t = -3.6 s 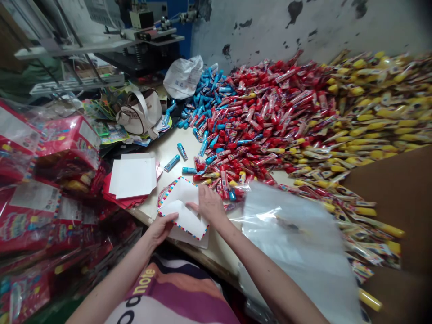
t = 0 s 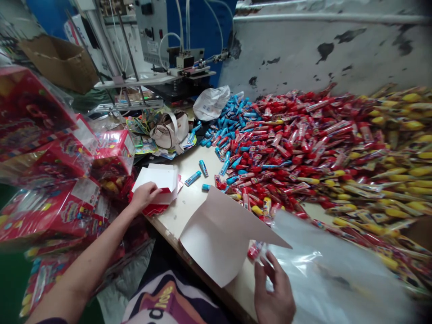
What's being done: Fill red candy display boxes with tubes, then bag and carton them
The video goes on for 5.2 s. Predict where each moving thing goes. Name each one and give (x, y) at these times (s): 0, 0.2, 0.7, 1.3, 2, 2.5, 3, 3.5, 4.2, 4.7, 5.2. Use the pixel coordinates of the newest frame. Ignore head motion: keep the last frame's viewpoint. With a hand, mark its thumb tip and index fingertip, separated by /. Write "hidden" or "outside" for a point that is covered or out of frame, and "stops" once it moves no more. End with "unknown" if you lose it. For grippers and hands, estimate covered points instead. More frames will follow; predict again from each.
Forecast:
red candy display box with white interior and lid: (223, 236) (223, 236) (223, 236) (223, 236) (232, 231) (227, 235) (224, 233) (225, 232) (224, 230) (222, 228) (228, 238)
red cardboard insert: (159, 192) (147, 174) (178, 231) (211, 249) (217, 237) (217, 238) (216, 234) (215, 236) (216, 233) (214, 232) (219, 243)
left hand: (160, 188)/(157, 193) (146, 175)/(144, 179) (148, 204)/(146, 202) (200, 225)/(202, 211) (197, 243)/(208, 227) (190, 248)/(206, 228) (183, 240)/(201, 238) (182, 243)/(200, 238) (188, 244)/(197, 242) (194, 229)/(195, 217) (191, 202)/(192, 197)
right hand: (258, 261)/(267, 250) (244, 259)/(249, 247) (203, 250)/(212, 227) (232, 254)/(233, 244) (230, 266)/(234, 252) (233, 275)/(226, 252) (239, 277)/(226, 257) (236, 276)/(229, 261) (238, 266)/(238, 266) (232, 258)/(232, 260) (293, 264)/(286, 261)

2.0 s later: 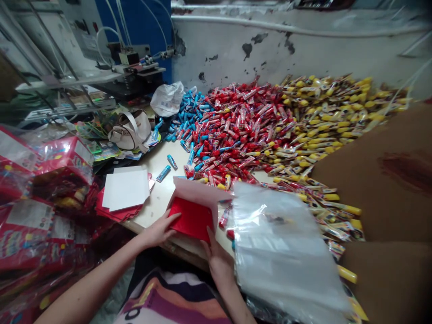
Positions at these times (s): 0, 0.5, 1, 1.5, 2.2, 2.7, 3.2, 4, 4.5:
red candy display box with white interior and lid: (194, 207) (195, 213) (193, 212) (193, 211) (193, 210) (192, 210) (198, 216) stops
left hand: (174, 231)/(182, 214) (170, 238)/(181, 216) (163, 233)/(180, 226) (162, 237)/(178, 226) (167, 235)/(176, 231) (172, 220)/(171, 209) (164, 196)/(165, 192) (174, 177)/(172, 170) (174, 178)/(172, 169)
right hand: (206, 239)/(208, 227) (211, 246)/(202, 230) (215, 246)/(203, 235) (212, 246)/(204, 236) (211, 236)/(212, 238) (206, 232)/(208, 234) (248, 219)/(245, 220) (195, 154)/(194, 149) (217, 158)/(212, 154)

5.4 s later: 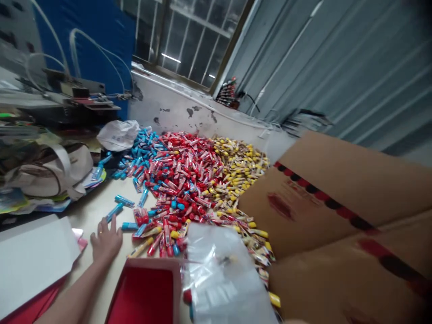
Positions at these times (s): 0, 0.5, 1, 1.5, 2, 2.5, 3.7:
red candy display box with white interior and lid: (149, 290) (149, 290) (149, 290) (150, 292) (144, 312) (144, 312) hidden
red cardboard insert: (144, 298) (144, 298) (144, 298) (141, 310) outside outside hidden
left hand: (118, 227)/(114, 216) (119, 226)/(114, 215) (119, 225)/(112, 213) (126, 283)/(128, 261) (103, 283)/(104, 267) (98, 293)/(104, 281) (116, 192)/(120, 188)

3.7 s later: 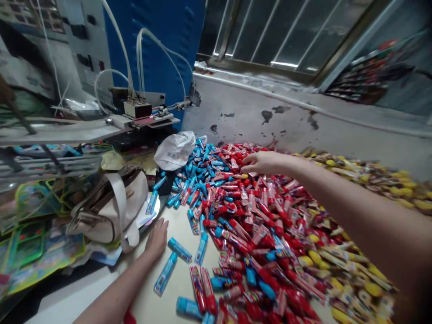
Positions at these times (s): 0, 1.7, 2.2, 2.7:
bunch of blue candy tubes: (199, 173) (189, 199) (196, 214) hidden
right hand: (239, 169)/(245, 169) (196, 205)/(196, 201) (199, 155)/(203, 153) unknown

